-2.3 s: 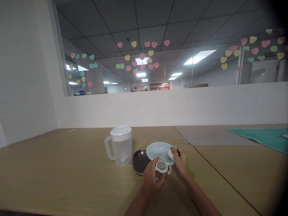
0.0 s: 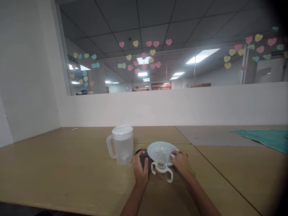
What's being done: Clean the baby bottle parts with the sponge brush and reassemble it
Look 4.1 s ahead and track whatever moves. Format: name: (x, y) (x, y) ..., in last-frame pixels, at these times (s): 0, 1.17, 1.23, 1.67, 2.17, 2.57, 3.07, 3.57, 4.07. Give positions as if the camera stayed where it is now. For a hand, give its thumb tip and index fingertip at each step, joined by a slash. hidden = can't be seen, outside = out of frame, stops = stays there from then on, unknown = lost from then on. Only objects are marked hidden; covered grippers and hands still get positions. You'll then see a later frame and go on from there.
translucent plastic pitcher: (123, 145) (125, 144) (126, 143) (134, 147) (133, 149) (139, 148) (135, 148) (125, 147) (124, 147)
yellow sponge brush with green handle: (192, 171) (192, 171) (192, 171) (192, 171) (192, 171) (192, 171) (192, 171) (192, 171) (186, 161)
left hand: (146, 159)/(143, 152) (114, 135)/(114, 139) (115, 134)/(115, 137) (129, 132)/(128, 132) (132, 135)/(132, 134) (135, 131)/(136, 132) (126, 133)/(128, 134) (111, 137)/(112, 140) (109, 144)/(98, 141)
right hand: (172, 156)/(171, 154) (167, 170)/(165, 171) (167, 169)/(166, 171) (168, 168)/(167, 170) (169, 169)/(169, 173) (168, 169)/(169, 173) (168, 169)/(169, 172) (167, 168)/(168, 173) (184, 161)/(187, 157)

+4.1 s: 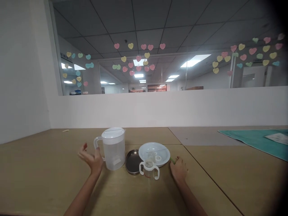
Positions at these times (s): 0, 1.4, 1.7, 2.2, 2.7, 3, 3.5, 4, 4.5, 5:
yellow sponge brush with green handle: (173, 161) (176, 145) (161, 146) (154, 150) (152, 155) (153, 156) (151, 155) (159, 148) (161, 145) (160, 147)
weighted bottle straw: hidden (147, 145) (141, 146) (138, 149) (137, 149) (134, 148) (136, 154) (135, 159) (135, 155) hidden
left hand: (98, 146)/(87, 143) (148, 148)/(149, 150) (144, 148)/(145, 148) (140, 151)/(142, 150) (139, 150)/(140, 148) (136, 149)/(137, 146) (136, 149)/(136, 149) (134, 153)/(135, 153) (137, 152)/(138, 151) (145, 153)/(146, 152)
right hand: (174, 161)/(177, 157) (179, 152)/(178, 151) (166, 155)/(165, 153) (162, 156)/(160, 153) (161, 159)/(159, 158) (161, 158)/(161, 160) (160, 159)/(159, 157) (167, 155)/(165, 152) (168, 154)/(167, 149) (167, 155)/(165, 151)

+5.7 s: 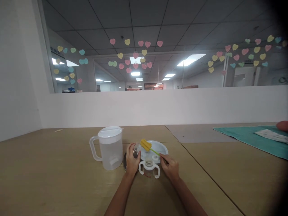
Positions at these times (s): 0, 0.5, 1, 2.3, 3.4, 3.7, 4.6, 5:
yellow sponge brush with green handle: (153, 151) (152, 151) (151, 157) (152, 151) (155, 147) (155, 147) (154, 150) (156, 150)
clear silicone nipple: hidden hidden hidden hidden hidden (146, 152) (139, 153) (139, 150)
left hand: (139, 150)/(136, 144) (139, 151)/(130, 140) (138, 150)/(136, 146) (136, 149)/(133, 144) (133, 154)/(135, 150) (145, 151)/(148, 154) (141, 152)/(140, 151) (140, 151)/(136, 151)
right hand: (162, 157)/(159, 154) (164, 157)/(160, 155) (163, 159)/(161, 160) (163, 157)/(160, 155) (164, 155)/(162, 152) (164, 155)/(161, 152) (166, 156)/(164, 155) (167, 155)/(165, 155)

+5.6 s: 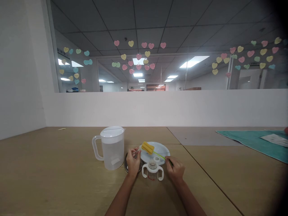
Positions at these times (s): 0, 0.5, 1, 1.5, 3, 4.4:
yellow sponge brush with green handle: (156, 153) (156, 153) (158, 150) (159, 157) (159, 158) (161, 154)
white screw collar ring: (157, 160) (157, 160) (157, 160) (157, 160) (151, 161) (147, 157)
left hand: (140, 151)/(136, 151) (136, 149)/(133, 151) (132, 151)/(131, 149) (136, 156)/(139, 153) (149, 160)/(150, 159) (148, 160)/(148, 158)
right hand: (168, 158)/(165, 158) (167, 159)/(165, 159) (170, 157)/(167, 156) (171, 158)/(170, 160) (171, 157)/(169, 158) (174, 155)/(171, 156)

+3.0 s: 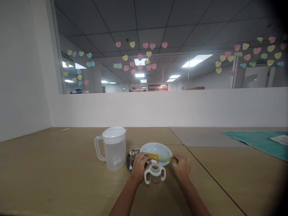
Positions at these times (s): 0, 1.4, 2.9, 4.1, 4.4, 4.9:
baby bottle with white handles: (155, 173) (155, 173) (155, 173) (141, 154) (138, 153) (138, 152)
yellow sponge brush with green handle: (162, 159) (163, 155) (168, 151) (167, 147) (159, 154) (157, 156)
white screw collar ring: (153, 161) (149, 158) (138, 162) hidden hidden hidden
left hand: (151, 161)/(152, 160) (149, 160)/(150, 158) (138, 162)/(138, 157) (146, 158)/(136, 149) (143, 155)/(139, 147) (141, 160)/(148, 152)
right hand: (174, 158)/(171, 159) (177, 156)/(173, 157) (182, 156)/(178, 156) (174, 153)/(172, 152) (169, 154)/(169, 153) (168, 154)/(167, 154)

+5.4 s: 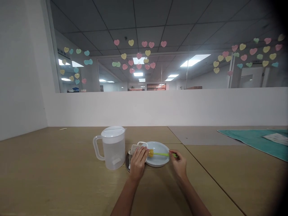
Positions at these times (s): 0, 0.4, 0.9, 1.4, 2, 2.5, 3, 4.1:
baby bottle with white handles: (139, 149) (136, 147) (147, 161) (159, 173) (155, 170) stops
yellow sponge brush with green handle: (158, 154) (181, 147) (176, 151) (170, 155) (168, 161) stops
weighted bottle straw: (130, 160) (130, 160) (130, 160) (130, 160) (130, 160) (129, 156) (134, 144) (147, 155)
left hand: (143, 157)/(149, 149) (140, 156)/(147, 149) (150, 166)/(144, 154) (159, 180)/(156, 164) (147, 168)/(145, 155) (137, 158)/(133, 162) (134, 151)/(135, 149) (147, 156)/(150, 155)
right hand: (170, 152)/(169, 152) (189, 159)/(189, 157) (172, 161)/(172, 159) (170, 162)/(170, 164) (171, 155)/(170, 155) (172, 155)/(170, 155) (171, 155)/(169, 154) (163, 154)/(161, 153)

